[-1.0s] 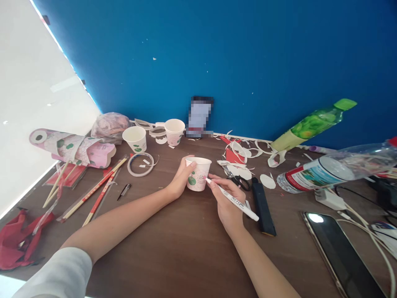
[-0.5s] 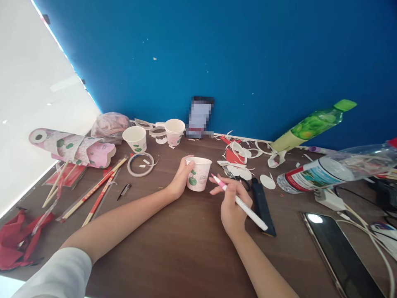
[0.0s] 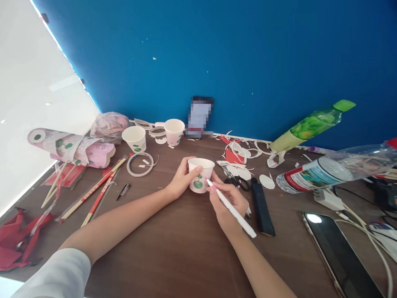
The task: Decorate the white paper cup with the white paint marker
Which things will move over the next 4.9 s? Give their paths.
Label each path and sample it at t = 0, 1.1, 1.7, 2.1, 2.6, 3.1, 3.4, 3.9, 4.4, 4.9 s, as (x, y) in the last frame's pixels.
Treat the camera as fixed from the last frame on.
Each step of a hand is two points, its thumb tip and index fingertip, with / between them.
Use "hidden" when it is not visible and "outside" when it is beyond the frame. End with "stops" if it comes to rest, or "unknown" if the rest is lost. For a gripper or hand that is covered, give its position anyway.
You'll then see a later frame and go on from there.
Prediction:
white paint marker with pink tip: (231, 209) (236, 206) (235, 205) (239, 206) (237, 205) (237, 205) (237, 207) (236, 206) (240, 204) (234, 204)
left hand: (202, 166)/(196, 160) (203, 166)/(196, 160) (203, 166)/(196, 160) (202, 165)/(196, 160) (202, 166)/(196, 160) (202, 166)/(197, 160) (202, 166)/(196, 160) (202, 166)/(196, 160) (195, 161)/(196, 159) (192, 163)/(196, 160)
right hand: (210, 188)/(210, 187) (213, 185)/(215, 187) (214, 183)/(216, 186) (216, 183)/(218, 187) (215, 183)/(217, 186) (216, 183)/(218, 188) (213, 185)/(216, 189) (213, 185)/(216, 188) (218, 184)/(220, 187) (212, 183)/(214, 188)

